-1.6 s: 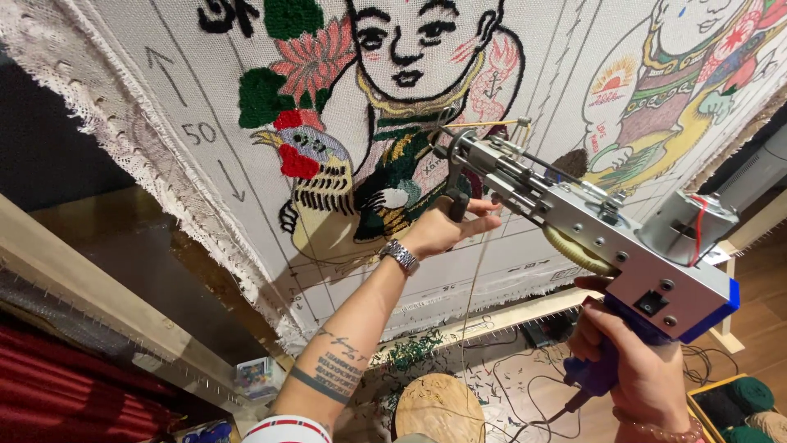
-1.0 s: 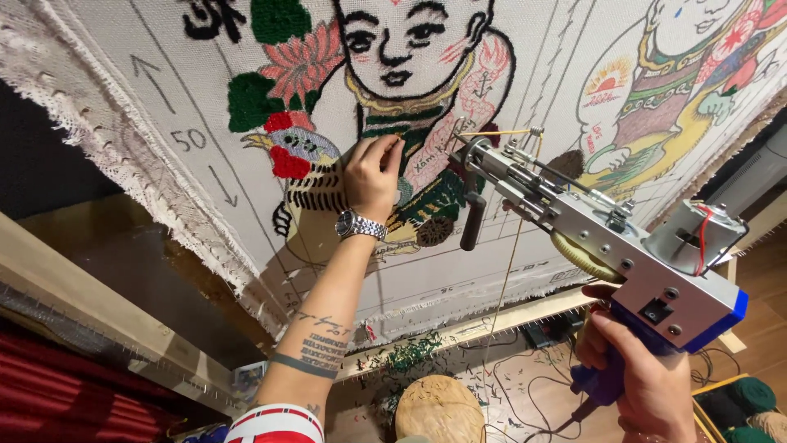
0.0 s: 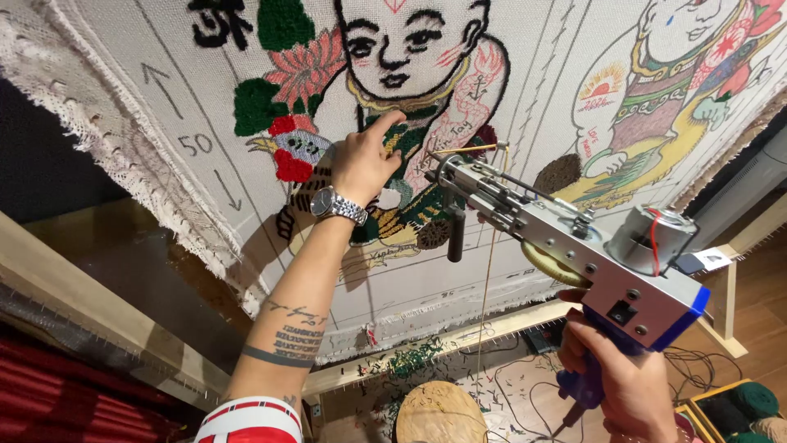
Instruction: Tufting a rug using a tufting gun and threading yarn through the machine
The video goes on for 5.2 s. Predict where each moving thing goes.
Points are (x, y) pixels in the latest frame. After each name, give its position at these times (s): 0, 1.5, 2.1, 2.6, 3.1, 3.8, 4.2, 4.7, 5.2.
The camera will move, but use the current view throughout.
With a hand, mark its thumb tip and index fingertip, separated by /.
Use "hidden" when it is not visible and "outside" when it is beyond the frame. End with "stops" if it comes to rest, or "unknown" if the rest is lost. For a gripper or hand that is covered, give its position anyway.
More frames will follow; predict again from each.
silver and blue tufting gun: (590, 262) (533, 238) (513, 233) (493, 225) (501, 223) (591, 265) (614, 265) (600, 269) (563, 257)
left hand: (397, 153)/(403, 116) (376, 161)/(400, 118) (378, 167)/(383, 131) (415, 193)/(424, 204) (415, 209)/(421, 194) (489, 226)/(496, 237) (425, 175)/(406, 160) (402, 156)/(402, 153) (466, 235)/(462, 224)
right hand: (571, 319)/(564, 302) (517, 290)/(515, 272) (496, 292)/(502, 276) (469, 275)/(474, 269) (472, 269)/(473, 260) (568, 322)/(556, 302) (593, 321)/(592, 317) (583, 327)/(570, 309) (535, 314)/(532, 304)

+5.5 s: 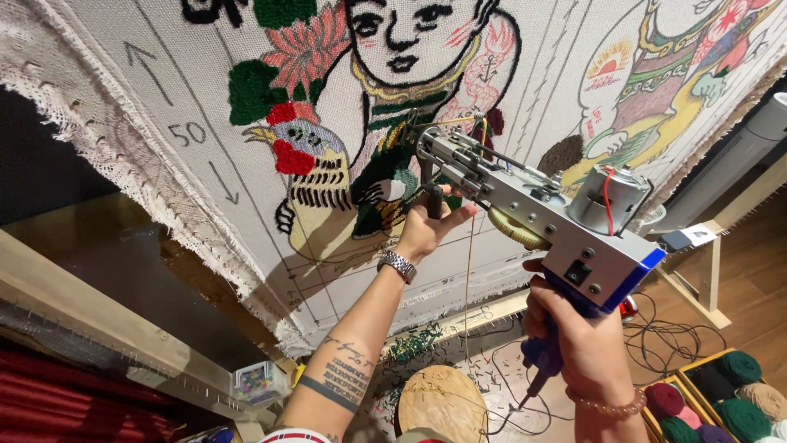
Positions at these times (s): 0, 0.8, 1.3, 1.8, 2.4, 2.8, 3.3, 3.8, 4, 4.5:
silver and blue tufting gun: (561, 229) (525, 233) (526, 221) (488, 234) (480, 222) (487, 216) (489, 230) (526, 237) (568, 251) (645, 266)
left hand: (468, 209)/(459, 197) (460, 206)/(446, 198) (451, 205)/(439, 197) (418, 185)/(418, 194) (405, 164)/(382, 201) (404, 160)/(384, 191) (419, 168)/(414, 198) (451, 190)/(440, 179) (485, 207)/(484, 213) (522, 233)/(512, 213)
right hand: (535, 287)/(538, 285) (506, 295)/(509, 276) (493, 278)/(485, 264) (436, 274)/(429, 265) (421, 261)/(416, 247) (432, 263)/(428, 252) (451, 278)/(448, 269) (493, 290)/(499, 287) (540, 306)/(546, 309) (622, 326)/(619, 315)

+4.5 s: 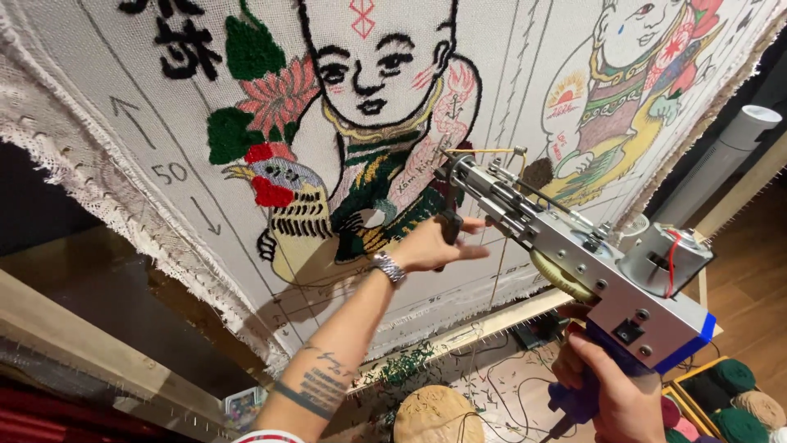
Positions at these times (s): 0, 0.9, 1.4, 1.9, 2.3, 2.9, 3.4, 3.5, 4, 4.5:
silver and blue tufting gun: (593, 277) (574, 275) (562, 274) (559, 276) (540, 258) (522, 246) (486, 241) (484, 240) (484, 230) (536, 249)
left hand: (483, 250)/(478, 231) (384, 156)/(375, 148) (379, 154)/(378, 154) (396, 190)/(391, 190) (454, 233)/(440, 211) (449, 219)/(431, 223) (426, 211)/(413, 220) (423, 211)/(409, 218) (417, 209)/(434, 200) (463, 222)/(460, 235)
right hand: (573, 334)/(571, 323) (562, 330)/(558, 323) (550, 332)/(549, 327) (547, 330)/(538, 314) (522, 317)/(511, 297) (501, 304)/(503, 305) (463, 290)/(462, 282) (458, 288)/(457, 280) (456, 279)/(453, 274) (515, 308)/(508, 288)

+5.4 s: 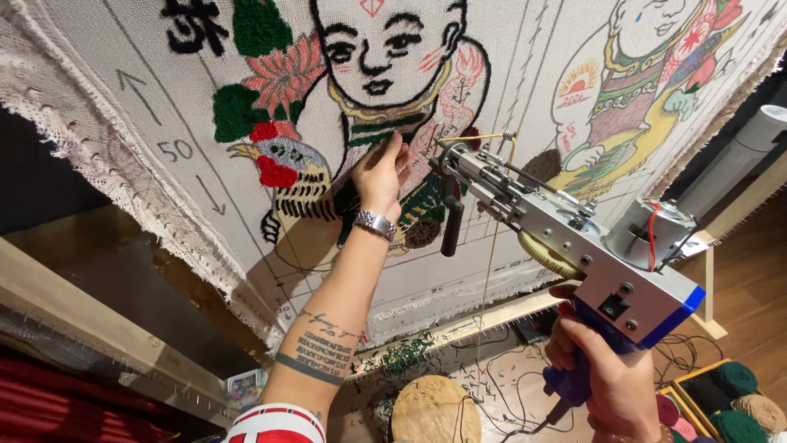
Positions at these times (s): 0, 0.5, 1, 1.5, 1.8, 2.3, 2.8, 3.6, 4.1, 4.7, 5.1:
silver and blue tufting gun: (585, 255) (571, 251) (537, 232) (519, 221) (521, 220) (511, 216) (488, 219) (544, 237) (572, 249) (539, 231) (519, 219)
left hand: (401, 140)/(399, 143) (408, 162)/(403, 156) (391, 151)/(389, 113) (373, 153)/(384, 112) (366, 154)/(385, 113) (391, 170)/(384, 162) (415, 181)/(422, 198) (468, 210)/(468, 218) (486, 219)/(487, 229) (469, 209)/(473, 216) (456, 199)/(449, 195)
right hand: (567, 316)/(555, 291) (556, 310)/(542, 285) (523, 290)/(516, 268) (510, 276)/(505, 257) (511, 273)/(506, 255) (497, 272)/(499, 261) (466, 267)/(474, 251) (525, 289)/(518, 270) (553, 307)/(541, 288) (523, 286)/(517, 271) (502, 269)/(500, 256)

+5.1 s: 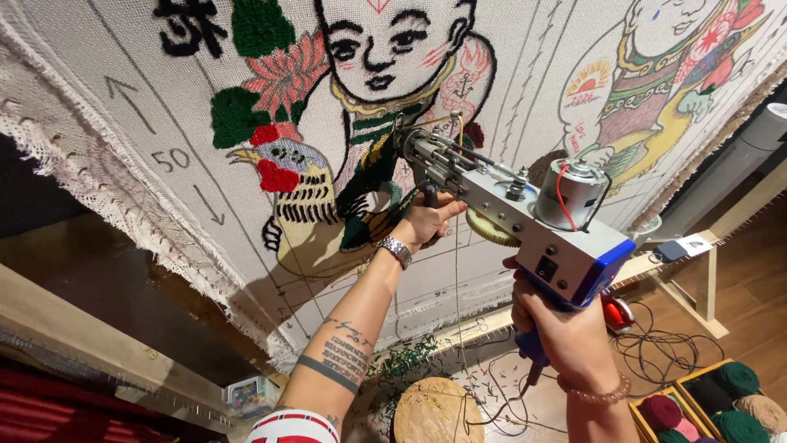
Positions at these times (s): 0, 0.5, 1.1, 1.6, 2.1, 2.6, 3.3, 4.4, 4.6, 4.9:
silver and blue tufting gun: (534, 229) (513, 224) (556, 241) (604, 268) (636, 275) (619, 272) (572, 255) (518, 230) (510, 226) (511, 227)
left hand: (465, 206)/(457, 201) (453, 197)/(439, 212) (479, 213)/(482, 215) (500, 236)/(504, 230) (408, 153)/(402, 146) (407, 160)/(409, 160) (466, 225)/(465, 220) (451, 201)/(439, 207) (448, 197)/(427, 204) (453, 195)/(425, 211)
right hand: (521, 286)/(517, 271) (497, 274)/(499, 260) (544, 300)/(542, 281) (594, 336)/(578, 309) (618, 340)/(608, 323) (605, 336)/(586, 315) (559, 317)/(549, 300) (501, 291)/(513, 264) (493, 281)/(503, 257) (493, 276)/(496, 259)

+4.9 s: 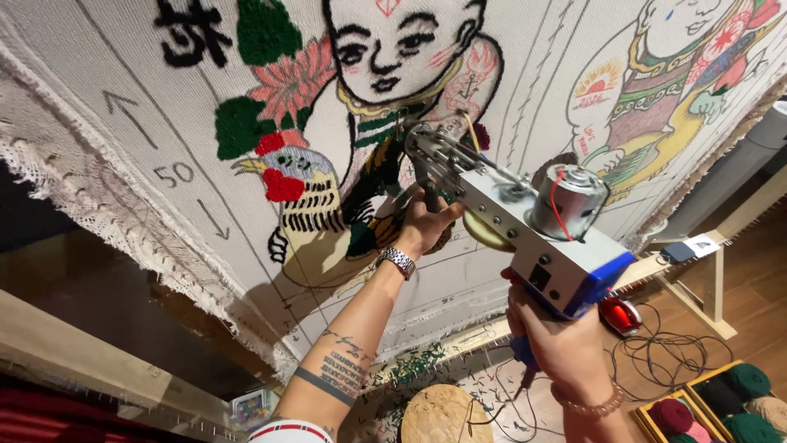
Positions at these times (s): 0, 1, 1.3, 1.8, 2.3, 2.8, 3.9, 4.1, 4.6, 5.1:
silver and blue tufting gun: (531, 237) (659, 273) (675, 278) (661, 280) (617, 271) (601, 258) (572, 239) (555, 236) (534, 246) (535, 244)
left hand: (467, 203)/(437, 220) (512, 226)/(517, 217) (417, 152)/(438, 155) (436, 173)/(445, 175) (500, 256)/(504, 231) (505, 241)/(503, 234) (494, 226)/(490, 223) (481, 220)/(479, 221) (466, 215)/(464, 222) (468, 215)/(463, 218)
right hand: (516, 291)/(518, 272) (653, 351)/(626, 317) (661, 349)/(645, 332) (653, 350)/(630, 321) (615, 339)/(602, 312) (597, 325)/(593, 310) (564, 301)/(559, 284) (548, 304)/(542, 287) (516, 306)/(512, 295) (522, 310)/(522, 284)

